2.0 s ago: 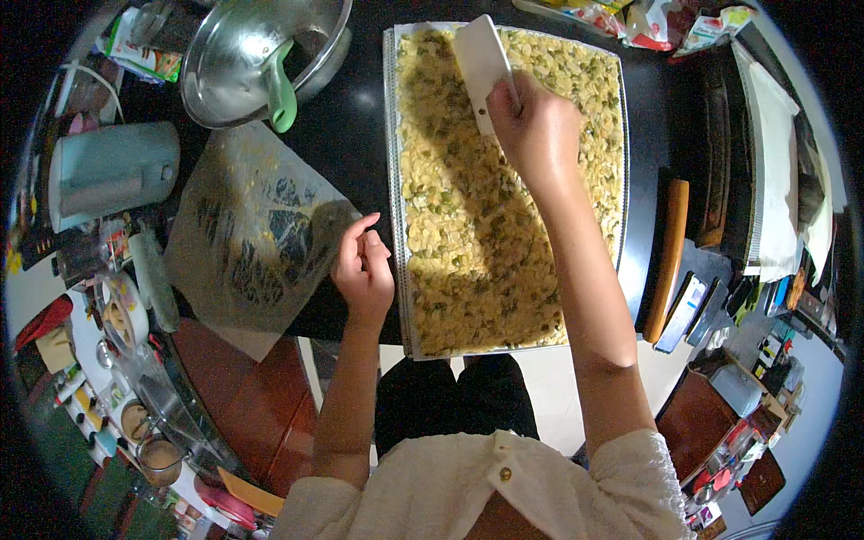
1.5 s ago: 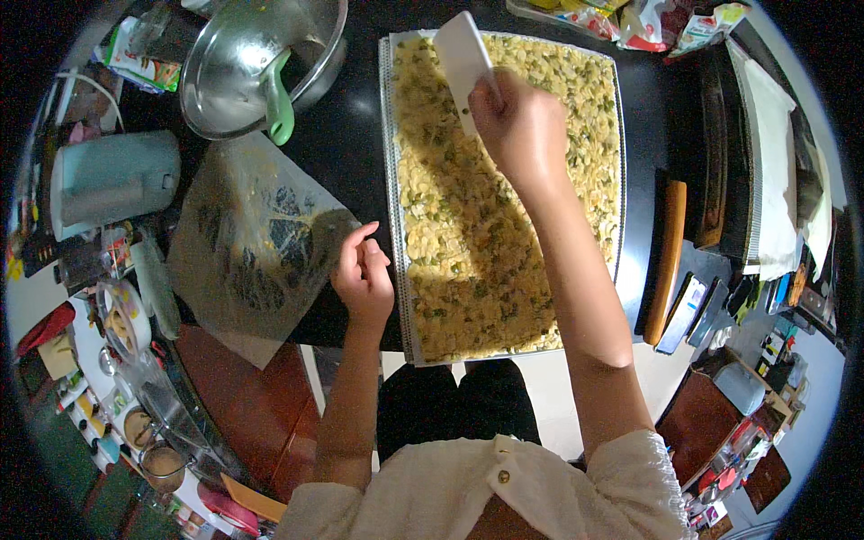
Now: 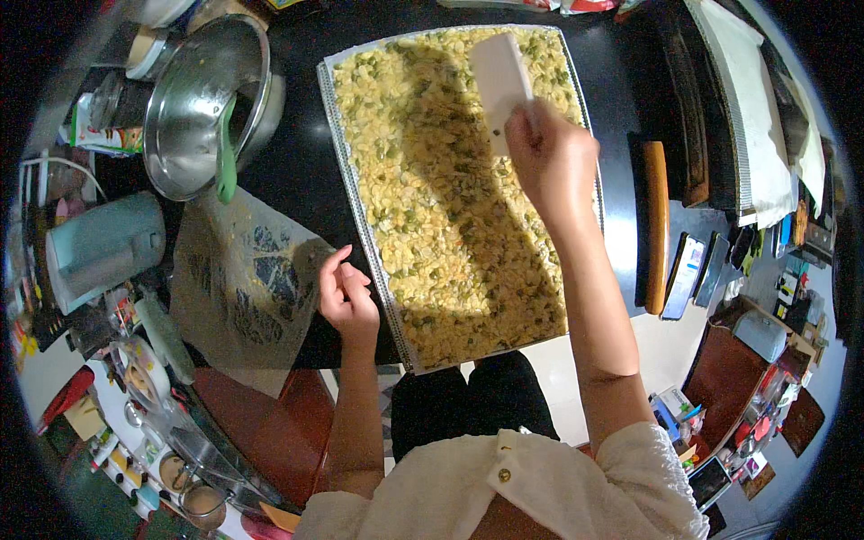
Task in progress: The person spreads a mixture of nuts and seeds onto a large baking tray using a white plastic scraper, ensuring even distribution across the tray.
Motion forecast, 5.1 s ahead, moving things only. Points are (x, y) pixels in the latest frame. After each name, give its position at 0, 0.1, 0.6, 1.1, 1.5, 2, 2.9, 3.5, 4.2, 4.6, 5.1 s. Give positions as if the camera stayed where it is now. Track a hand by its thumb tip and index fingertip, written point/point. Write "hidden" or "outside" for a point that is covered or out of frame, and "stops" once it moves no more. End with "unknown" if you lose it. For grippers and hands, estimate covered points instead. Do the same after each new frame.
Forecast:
white plastic scraper: (504, 92) (498, 97) (562, 72) (558, 77) (498, 74) (458, 76) (405, 84) (392, 105) (402, 190) (507, 160) (468, 199)
right hand: (515, 117)/(527, 125) (510, 117)/(525, 128) (569, 91)/(580, 102) (568, 85)/(579, 97) (508, 86)/(523, 98) (472, 95)/(482, 102) (422, 97)/(439, 103) (414, 132)/(424, 127) (424, 232)/(432, 224) (524, 184)/(536, 200) (477, 232)/(491, 243)

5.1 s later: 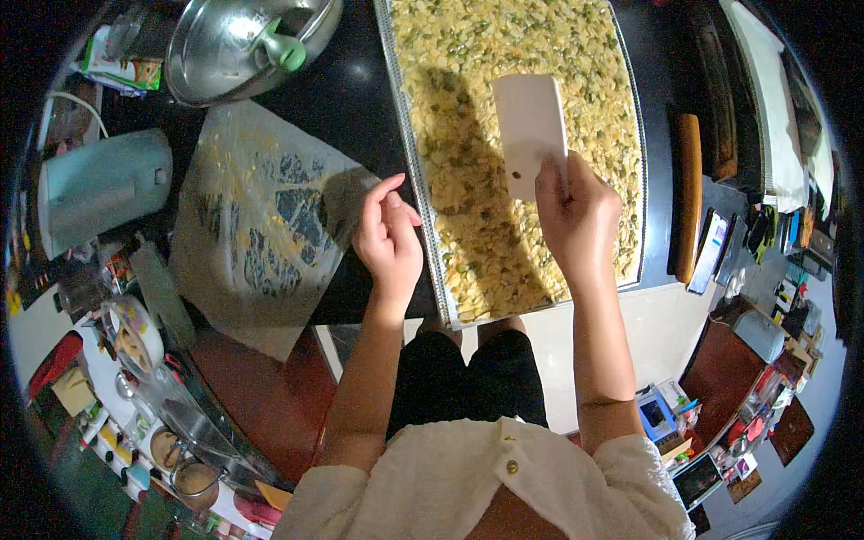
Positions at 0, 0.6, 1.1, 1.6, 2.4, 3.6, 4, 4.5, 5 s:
white plastic scraper: (531, 134) (510, 135) (491, 156) (474, 171) (545, 170) (503, 230) (532, 235) (513, 259) (492, 263)
right hand: (538, 168)/(551, 181) (524, 174)/(538, 181) (509, 191)/(523, 198) (489, 218)/(500, 216) (552, 205)/(564, 211) (516, 275)/(527, 273) (538, 283)/(548, 279) (527, 295)/(537, 297) (515, 297)/(524, 299)

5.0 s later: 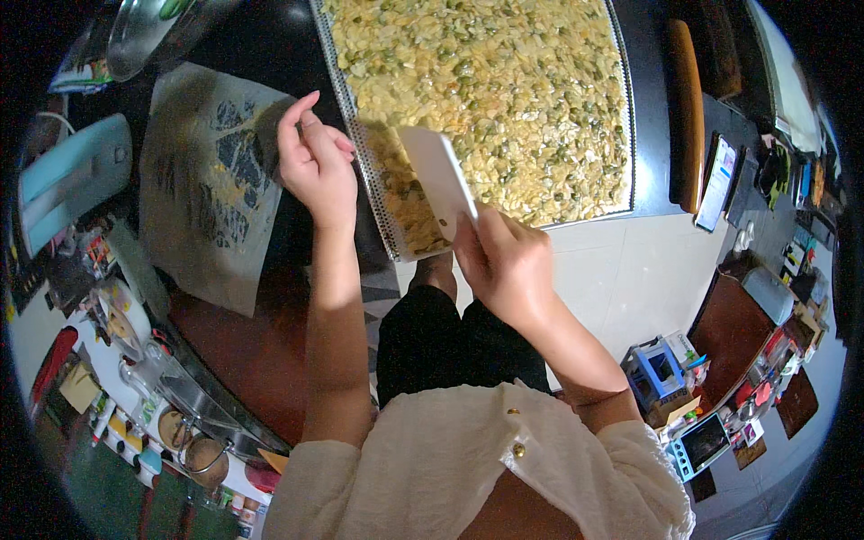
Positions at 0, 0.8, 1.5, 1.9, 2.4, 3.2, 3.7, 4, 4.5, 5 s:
white plastic scraper: (439, 182) (518, 128) (504, 120) (489, 124) (460, 136) (431, 137) (468, 137) (490, 174) (425, 188) (529, 128)
left hand: (310, 117)/(318, 97) (305, 133)/(302, 114) (328, 190)/(327, 167) (327, 190)/(327, 169) (327, 191)/(329, 171) (328, 192)/(328, 170) (328, 193)/(328, 172) (328, 191)/(329, 171) (328, 191)/(327, 170) (321, 194)/(325, 172)
right hand: (472, 222)/(482, 223) (534, 171)/(546, 173) (520, 163)/(534, 168) (506, 166)/(517, 166) (488, 173)/(505, 179) (456, 176)/(474, 175) (487, 182)/(499, 186) (503, 223)/(512, 222) (459, 231)/(466, 220) (548, 165)/(560, 175)

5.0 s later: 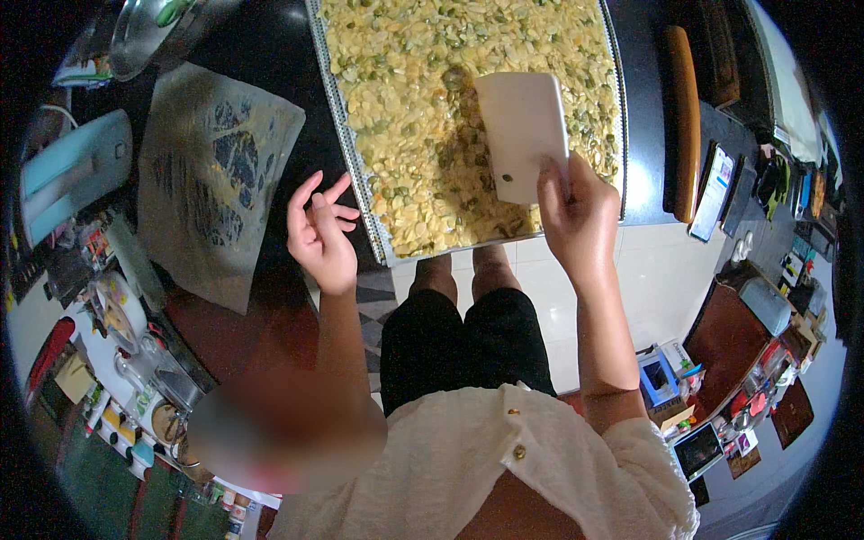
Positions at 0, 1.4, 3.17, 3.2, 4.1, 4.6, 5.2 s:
white plastic scraper: (524, 135) (462, 148) (568, 138) (562, 139) (564, 114) (611, 128) (623, 150)
right hand: (542, 172)/(554, 183) (486, 185)/(501, 185) (581, 181)/(593, 191) (582, 181)/(594, 191) (581, 155)/(595, 168) (611, 171)/(623, 187) (625, 191)/(634, 206)

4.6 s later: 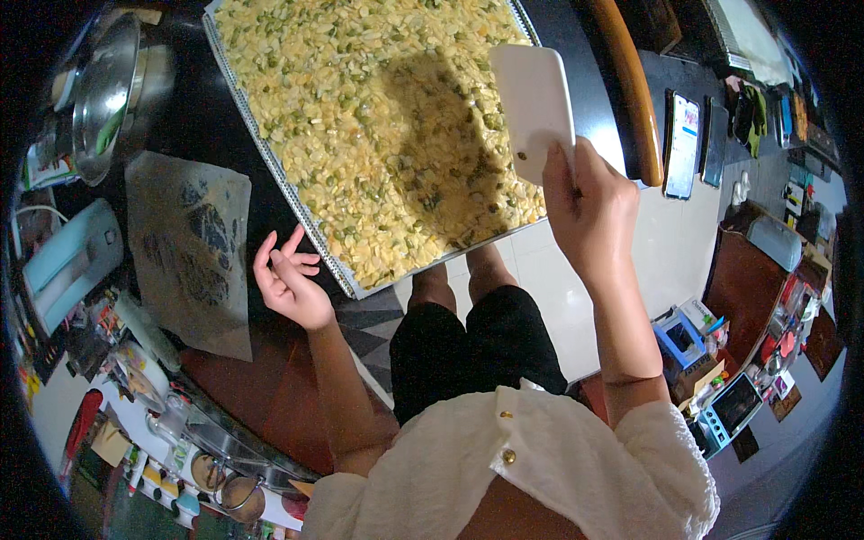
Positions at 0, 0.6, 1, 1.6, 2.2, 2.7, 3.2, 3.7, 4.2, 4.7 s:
white plastic scraper: (535, 112) (557, 131) (628, 126) (569, 144) (535, 154) (486, 189) (441, 195) (424, 194) (436, 198) (407, 203)
right hand: (545, 158)/(563, 171) (569, 173)/(583, 186) (635, 166)/(642, 186) (596, 182)/(607, 193) (556, 197)/(569, 203) (513, 230)/(522, 226) (468, 233)/(479, 233) (448, 238)/(459, 243) (462, 236)/(471, 237) (437, 244)/(444, 241)

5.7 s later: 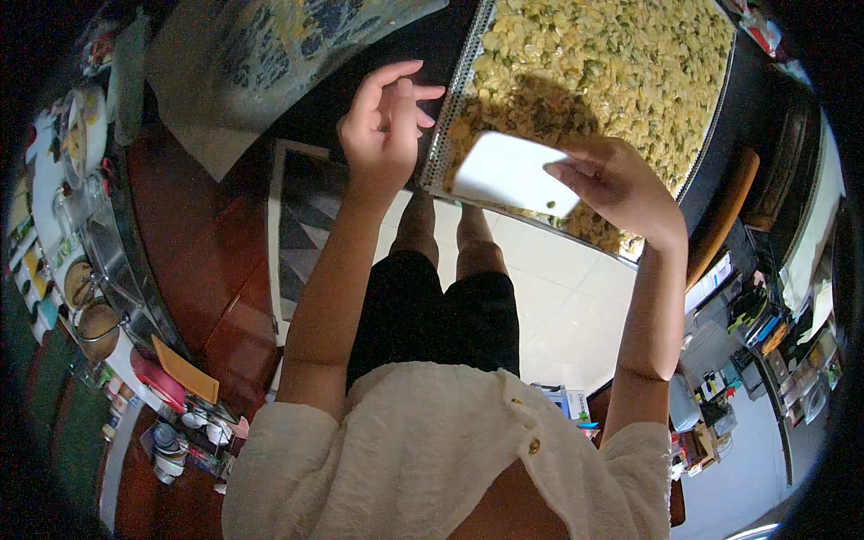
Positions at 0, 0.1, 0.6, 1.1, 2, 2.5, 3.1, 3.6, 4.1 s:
white plastic scraper: (517, 174) (520, 147) (524, 139) (510, 121) (534, 135) (530, 97) (545, 105) (584, 53) (520, 141)
right hand: (560, 170)/(555, 164) (572, 159)/(565, 154) (517, 181)/(521, 208) (519, 160)/(514, 185) (537, 169)/(531, 192) (528, 132)/(525, 160) (562, 134)/(553, 156) (586, 81)/(578, 96) (536, 179)/(526, 201)

